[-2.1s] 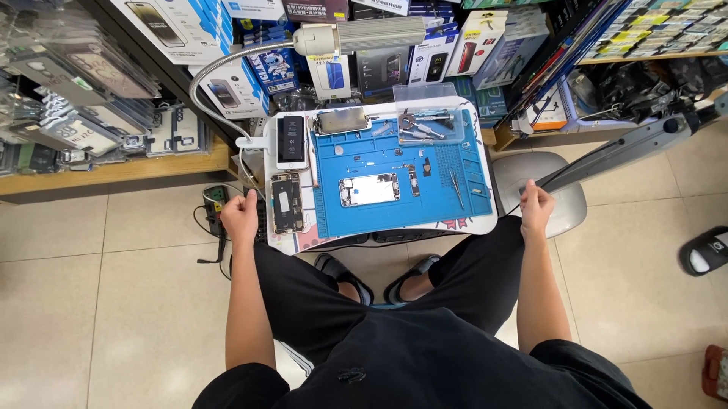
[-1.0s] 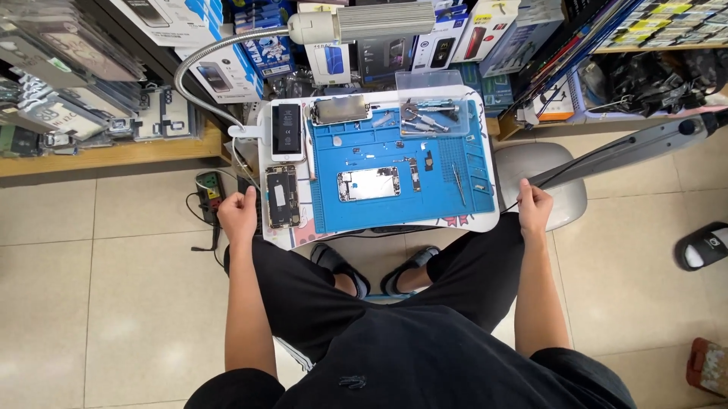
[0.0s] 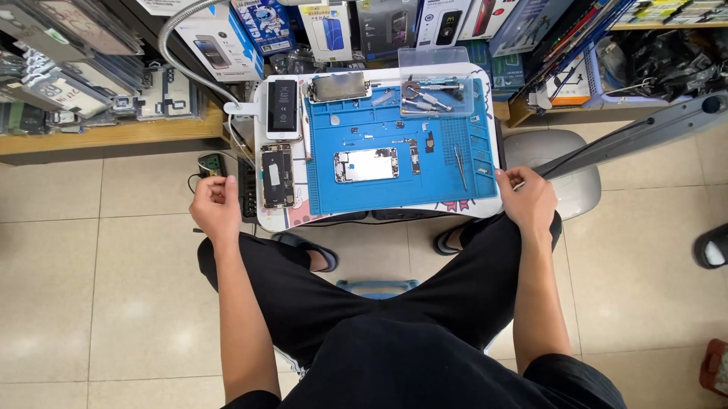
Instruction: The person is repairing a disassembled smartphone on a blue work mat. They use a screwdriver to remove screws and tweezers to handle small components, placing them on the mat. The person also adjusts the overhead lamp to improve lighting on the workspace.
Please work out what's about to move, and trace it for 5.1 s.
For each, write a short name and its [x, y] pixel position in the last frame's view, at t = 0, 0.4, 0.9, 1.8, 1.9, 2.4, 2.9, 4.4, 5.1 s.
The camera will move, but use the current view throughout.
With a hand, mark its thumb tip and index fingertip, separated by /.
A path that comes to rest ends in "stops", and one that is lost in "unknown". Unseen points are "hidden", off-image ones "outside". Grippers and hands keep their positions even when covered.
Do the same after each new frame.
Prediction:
silver precision screwdriver: [433, 102] [433, 102] [433, 99] [415, 144] [416, 147] [416, 144] [409, 147] [407, 155] [399, 153]
left hand: [229, 180]/[225, 183] [350, 164]/[349, 165] [383, 177]/[383, 153] [382, 167]/[384, 157] stops
right hand: [499, 174]/[504, 181] [455, 105]/[458, 107] [437, 101]/[440, 98] [405, 144]/[410, 142] [405, 150]/[410, 142] [402, 148]/[406, 143] [399, 152]/[400, 147] stops

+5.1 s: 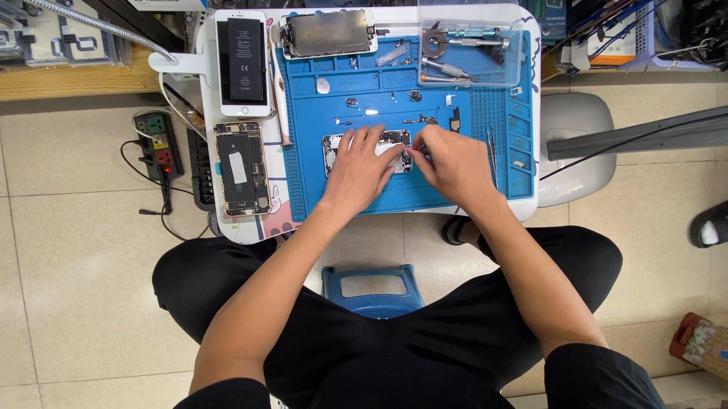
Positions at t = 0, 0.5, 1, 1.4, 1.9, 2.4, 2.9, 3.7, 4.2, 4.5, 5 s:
silver precision screwdriver: [417, 149] hidden hidden hidden [419, 150] [420, 151] [420, 150] [426, 151] [442, 146] [441, 147] [471, 133]
left hand: [393, 168]/[399, 150] [392, 168]/[399, 150] [392, 168]/[399, 150] [392, 168]/[399, 150] [392, 167]/[399, 149] [392, 168]/[399, 150] [392, 167]/[399, 149] [391, 168]/[399, 150] [401, 160]/[398, 154] stops
right hand: [414, 149]/[417, 147] [414, 153]/[420, 151] [423, 145]/[422, 144] [424, 149]/[422, 145] [422, 150]/[422, 144] [424, 152]/[422, 145] [414, 151]/[420, 142] [419, 153]/[424, 142] [426, 149]/[436, 141] [425, 151]/[434, 141] [450, 133]/[460, 129]

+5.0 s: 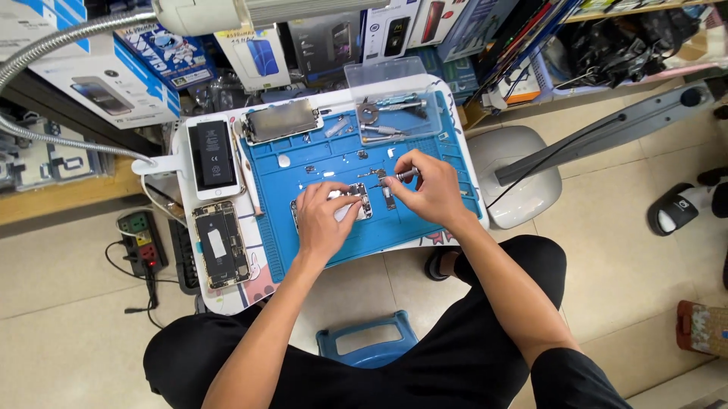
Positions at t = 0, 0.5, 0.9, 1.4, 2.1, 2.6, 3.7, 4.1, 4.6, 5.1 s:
silver precision screwdriver: [404, 175] [405, 174] [403, 175] [422, 121] [401, 119] stops
curved metal tweezers: [414, 183] [414, 183] [414, 183] [414, 183] [414, 183] [433, 192] [371, 184] [383, 179] [378, 196] [371, 202]
left hand: [358, 203]/[357, 204] [360, 205]/[360, 206] [362, 208]/[361, 208] [357, 204]/[357, 204] [354, 202]/[355, 201] [352, 202]/[355, 201] [344, 194]/[347, 192] [352, 197]/[354, 195] stops
right hand: [389, 178]/[396, 173] [396, 179]/[402, 174] [395, 179]/[400, 175] [413, 128]/[415, 117] [414, 121]/[413, 118] [442, 195]/[443, 189] [379, 186]/[377, 183] [390, 184]/[391, 183] [374, 200]/[372, 200] [370, 202]/[368, 204]

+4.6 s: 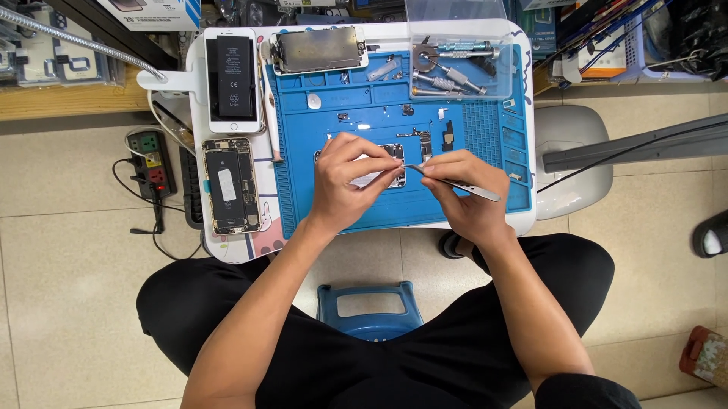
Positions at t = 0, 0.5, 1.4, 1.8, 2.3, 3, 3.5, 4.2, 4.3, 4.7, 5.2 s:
curved metal tweezers: [455, 182] [451, 187] [448, 189] [446, 190] [445, 188] [442, 187] [447, 191] stops
right hand: [422, 173]/[420, 173] [416, 175]/[415, 177] [413, 174]/[411, 179] [411, 177]/[409, 182] [412, 174]/[410, 181] [412, 174]/[409, 179] [415, 174]/[412, 179] [420, 182]/[417, 187] stops

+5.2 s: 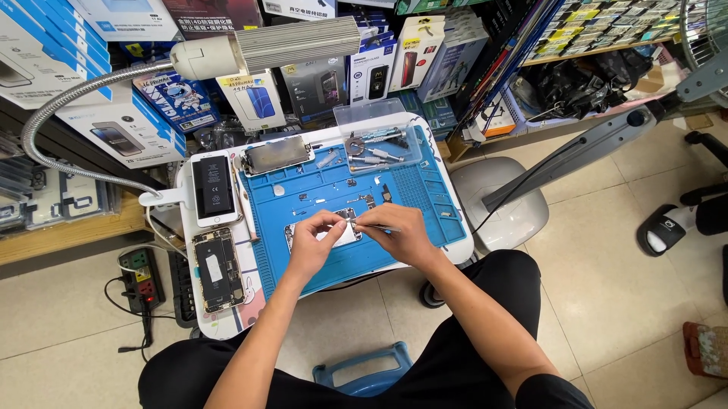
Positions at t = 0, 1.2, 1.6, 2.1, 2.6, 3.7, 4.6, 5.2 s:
curved metal tweezers: [374, 227] [373, 229] [372, 228] [373, 230] [370, 228] [374, 229] [374, 230] [367, 244]
left hand: [347, 223]/[349, 222] [346, 225]/[347, 223] [345, 224]/[348, 223] [346, 225]/[349, 222] [344, 225]/[348, 221] [347, 229]/[352, 225] [348, 229]/[349, 225] [331, 240]/[330, 228]
right hand: [356, 224]/[355, 227] [354, 225]/[351, 228] [353, 225]/[352, 228] [354, 225]/[353, 229] [352, 225]/[352, 229] [358, 226]/[356, 230] [358, 227]/[354, 229] [351, 249]/[349, 249]

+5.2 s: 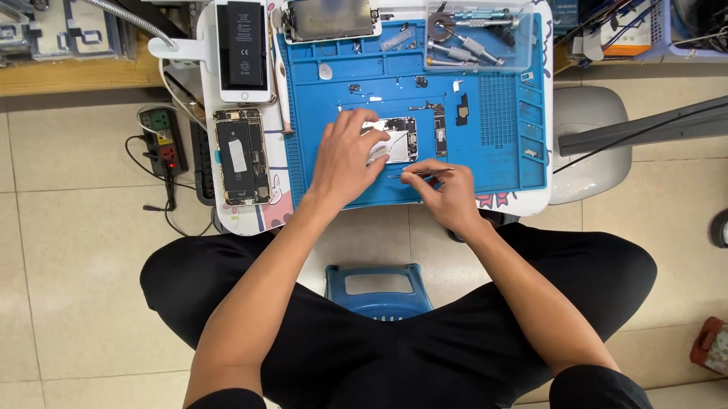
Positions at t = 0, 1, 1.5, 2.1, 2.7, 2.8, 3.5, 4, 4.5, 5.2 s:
silver precision screwdriver: [475, 49] [475, 49] [475, 49] [475, 49] [475, 49] [475, 49] [477, 50] [522, 91] [447, 130] [438, 123]
curved metal tweezers: [428, 174] [411, 177] [452, 146] [495, 135] [497, 137] [504, 139] stops
left hand: [382, 155]/[384, 140] [382, 161]/[385, 143] [382, 161]/[385, 142] [402, 162]/[406, 136] stops
right hand: [406, 174]/[403, 174] [398, 177]/[397, 174] [438, 141]/[438, 140] [495, 142]/[488, 127] [497, 146]/[501, 134] [503, 129]/[508, 117] [482, 51]/[485, 46] [496, 101]/[504, 84] [429, 133]/[437, 126] [420, 127]/[421, 124]

